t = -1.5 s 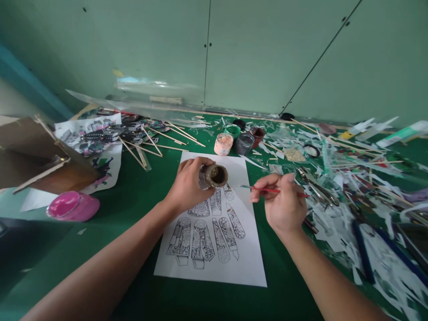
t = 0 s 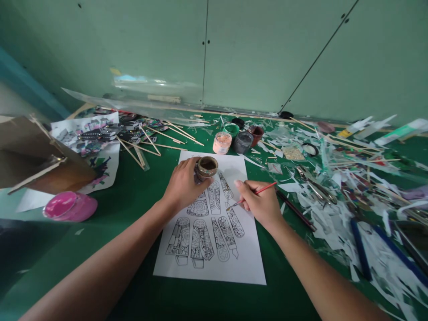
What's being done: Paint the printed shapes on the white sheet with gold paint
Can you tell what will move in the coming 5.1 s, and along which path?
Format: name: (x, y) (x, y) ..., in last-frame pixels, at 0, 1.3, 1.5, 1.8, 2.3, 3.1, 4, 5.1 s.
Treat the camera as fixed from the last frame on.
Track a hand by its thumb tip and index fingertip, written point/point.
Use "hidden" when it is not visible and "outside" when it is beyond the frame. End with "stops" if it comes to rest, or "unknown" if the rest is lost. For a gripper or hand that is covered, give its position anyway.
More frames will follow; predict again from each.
small glass jar of gold paint: (206, 169) (206, 169) (206, 169) (206, 169) (206, 169) (211, 175) (221, 184) (207, 171)
thin red paintbrush: (251, 195) (252, 194) (251, 196) (249, 196) (249, 197) (269, 189) (257, 190) (252, 194)
left hand: (208, 179)/(204, 164) (208, 178)/(205, 164) (208, 178)/(204, 163) (207, 178)/(205, 163) (207, 179)/(205, 163) (209, 185)/(211, 164) (213, 193)/(222, 174) (209, 181)/(206, 163)
right hand: (236, 180)/(245, 203) (235, 183)/(248, 204) (239, 179)/(242, 204) (234, 182)/(239, 204) (235, 183)/(239, 204) (261, 170)/(260, 194) (254, 176)/(251, 191) (237, 179)/(242, 201)

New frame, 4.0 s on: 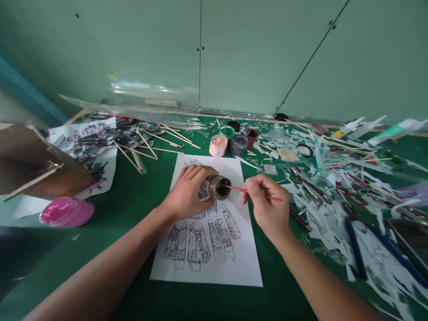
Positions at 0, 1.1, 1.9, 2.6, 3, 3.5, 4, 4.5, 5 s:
small glass jar of gold paint: (217, 187) (204, 174) (204, 173) (204, 173) (204, 174) (205, 174) (206, 175) (216, 187) (216, 185)
left hand: (209, 196)/(218, 177) (205, 184)/(202, 166) (205, 183)/(202, 166) (205, 184)/(202, 166) (205, 183)/(203, 166) (205, 184)/(203, 167) (206, 186)/(206, 167) (211, 197)/(217, 178) (213, 195)/(215, 175)
right hand: (247, 179)/(246, 194) (232, 182)/(238, 204) (232, 183)/(238, 204) (234, 181)/(239, 205) (231, 184)/(237, 206) (232, 184)/(237, 206) (261, 167)/(250, 192) (254, 182)/(241, 193) (264, 171)/(259, 189)

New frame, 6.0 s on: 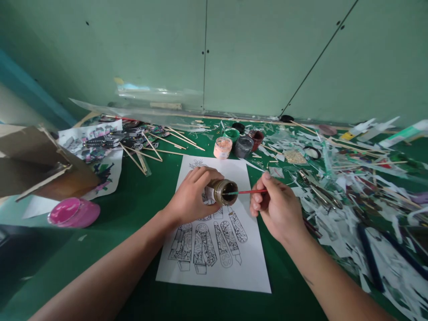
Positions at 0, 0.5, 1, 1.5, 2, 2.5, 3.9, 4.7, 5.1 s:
small glass jar of gold paint: (222, 192) (217, 187) (215, 182) (217, 186) (212, 182) (206, 176) (209, 180) (216, 184) (212, 180)
thin red paintbrush: (253, 192) (252, 194) (262, 192) (263, 189) (260, 189) (260, 197) (263, 196) (267, 192) (257, 199)
left hand: (217, 200)/(223, 181) (214, 196)/(215, 178) (212, 191)/(214, 174) (213, 193)/(217, 176) (210, 190)/(212, 172) (209, 186)/(204, 167) (211, 189)/(208, 171) (213, 194)/(215, 174) (213, 190)/(210, 171)
right hand: (262, 170)/(260, 191) (262, 174)/(258, 194) (267, 177)/(262, 194) (274, 171)/(269, 191) (277, 169)/(269, 187) (261, 177)/(250, 199) (252, 181)/(255, 202) (263, 177)/(256, 193) (243, 184)/(251, 207)

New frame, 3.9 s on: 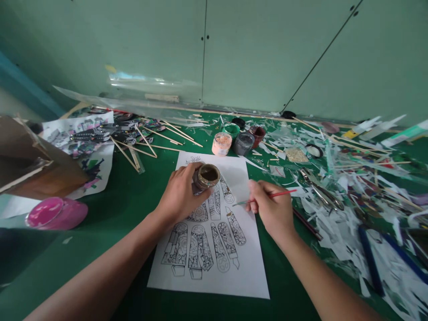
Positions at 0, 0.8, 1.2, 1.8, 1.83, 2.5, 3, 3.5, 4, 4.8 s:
small glass jar of gold paint: (207, 178) (213, 183) (209, 179) (209, 179) (209, 179) (209, 179) (218, 190) (210, 182) (207, 178) (205, 177)
left hand: (208, 188)/(205, 169) (211, 194)/(213, 172) (210, 189)/(208, 169) (210, 189)/(208, 169) (210, 189)/(208, 169) (210, 190)/(209, 169) (207, 199)/(219, 178) (208, 192)/(211, 170) (208, 188)/(204, 167) (207, 188)/(205, 168)
right hand: (253, 181)/(255, 203) (265, 177)/(257, 194) (243, 183)/(251, 208) (242, 184)/(251, 208) (242, 185)/(251, 208) (246, 182)/(253, 205) (257, 190)/(253, 209) (278, 173)/(259, 190) (245, 182)/(250, 208) (241, 185)/(248, 209)

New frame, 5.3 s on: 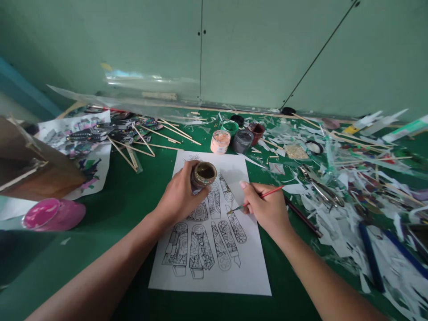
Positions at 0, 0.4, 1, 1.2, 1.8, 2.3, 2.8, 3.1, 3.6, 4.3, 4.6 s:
small glass jar of gold paint: (203, 176) (203, 176) (203, 176) (203, 176) (204, 176) (204, 176) (204, 176) (204, 176) (212, 182) (216, 188) (216, 190)
thin red paintbrush: (255, 199) (255, 199) (254, 200) (255, 200) (255, 200) (255, 200) (255, 200) (255, 200) (272, 193) (252, 194) (249, 192)
left hand: (206, 187)/(203, 167) (206, 187)/(203, 166) (206, 187)/(203, 167) (206, 187)/(202, 167) (206, 187)/(202, 167) (206, 187)/(202, 168) (206, 187)/(202, 167) (206, 187)/(203, 167) (209, 192)/(212, 170) (210, 198)/(219, 178) (210, 199)/(221, 179)
right hand: (240, 183)/(247, 207) (241, 182)/(247, 206) (240, 183)/(247, 207) (240, 183)/(247, 207) (240, 183)/(247, 208) (239, 183)/(247, 208) (240, 184)/(247, 207) (240, 184)/(248, 208) (283, 170)/(261, 195) (244, 183)/(237, 193) (244, 183)/(238, 193)

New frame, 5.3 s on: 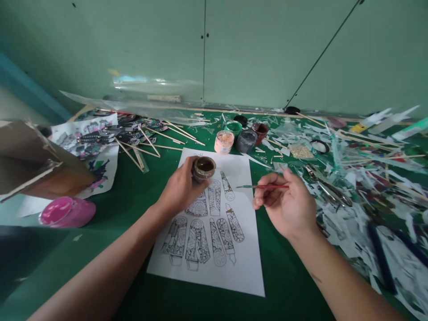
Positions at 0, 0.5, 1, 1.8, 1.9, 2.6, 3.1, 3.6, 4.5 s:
thin red paintbrush: (263, 186) (254, 204) (249, 208) (250, 209) (250, 209) (250, 209) (262, 202) (259, 222) (259, 222)
right hand: (281, 167)/(261, 187) (238, 187)/(245, 211) (230, 196)/(248, 220) (231, 197)/(249, 220) (231, 197)/(249, 219) (231, 197)/(250, 219) (248, 186)/(249, 210) (239, 204)/(251, 231) (240, 205)/(251, 232)

